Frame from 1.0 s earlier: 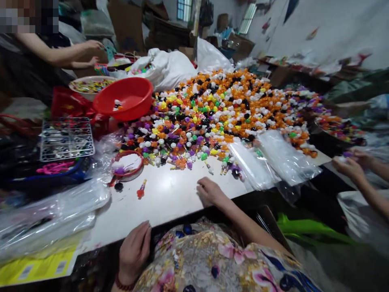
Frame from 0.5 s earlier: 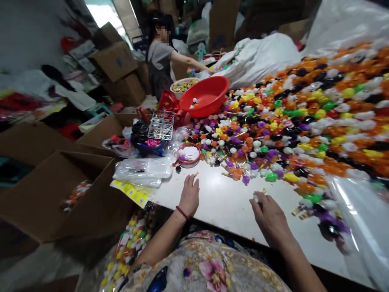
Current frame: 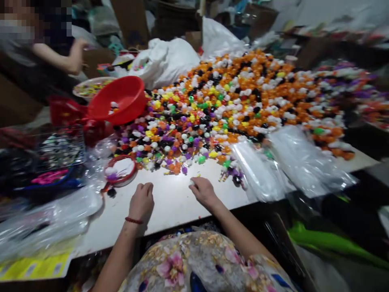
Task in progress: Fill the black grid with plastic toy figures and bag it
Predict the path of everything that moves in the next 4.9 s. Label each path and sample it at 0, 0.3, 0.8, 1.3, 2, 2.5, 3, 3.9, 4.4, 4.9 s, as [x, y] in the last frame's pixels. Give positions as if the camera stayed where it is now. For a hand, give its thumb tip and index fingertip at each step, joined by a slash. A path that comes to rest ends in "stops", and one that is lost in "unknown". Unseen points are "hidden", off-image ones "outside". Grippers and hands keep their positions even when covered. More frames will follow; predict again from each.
small red-orange toy figure: [156, 192] [171, 193] [178, 184] [181, 190] [195, 184] [197, 181] [188, 183] [185, 195] [207, 173] [209, 168]
white ghost toy figure: [192, 183] [191, 183] [193, 183] [190, 189] [202, 189] [203, 186] [198, 191] [196, 196] [213, 182] [196, 178]
orange pumpkin toy figure: hidden hidden hidden hidden hidden [150, 135] [177, 175] [186, 189] [201, 172] [202, 166]
left hand: [150, 189]/[153, 187] [173, 184]/[176, 185] [177, 181]/[178, 179] [180, 181]/[181, 190] [155, 134]/[157, 132] [155, 137]/[155, 135] [176, 174]/[176, 173] [185, 180]/[183, 188] [162, 148]/[165, 141] [167, 154]/[167, 150]
right hand: [191, 186]/[189, 181] [191, 186]/[190, 181] [191, 185]/[190, 180] [188, 192]/[185, 185] [194, 191]/[194, 191] [196, 186]/[195, 179] [190, 187]/[185, 183] [190, 193]/[185, 192] [209, 177]/[207, 171] [197, 181]/[193, 173]

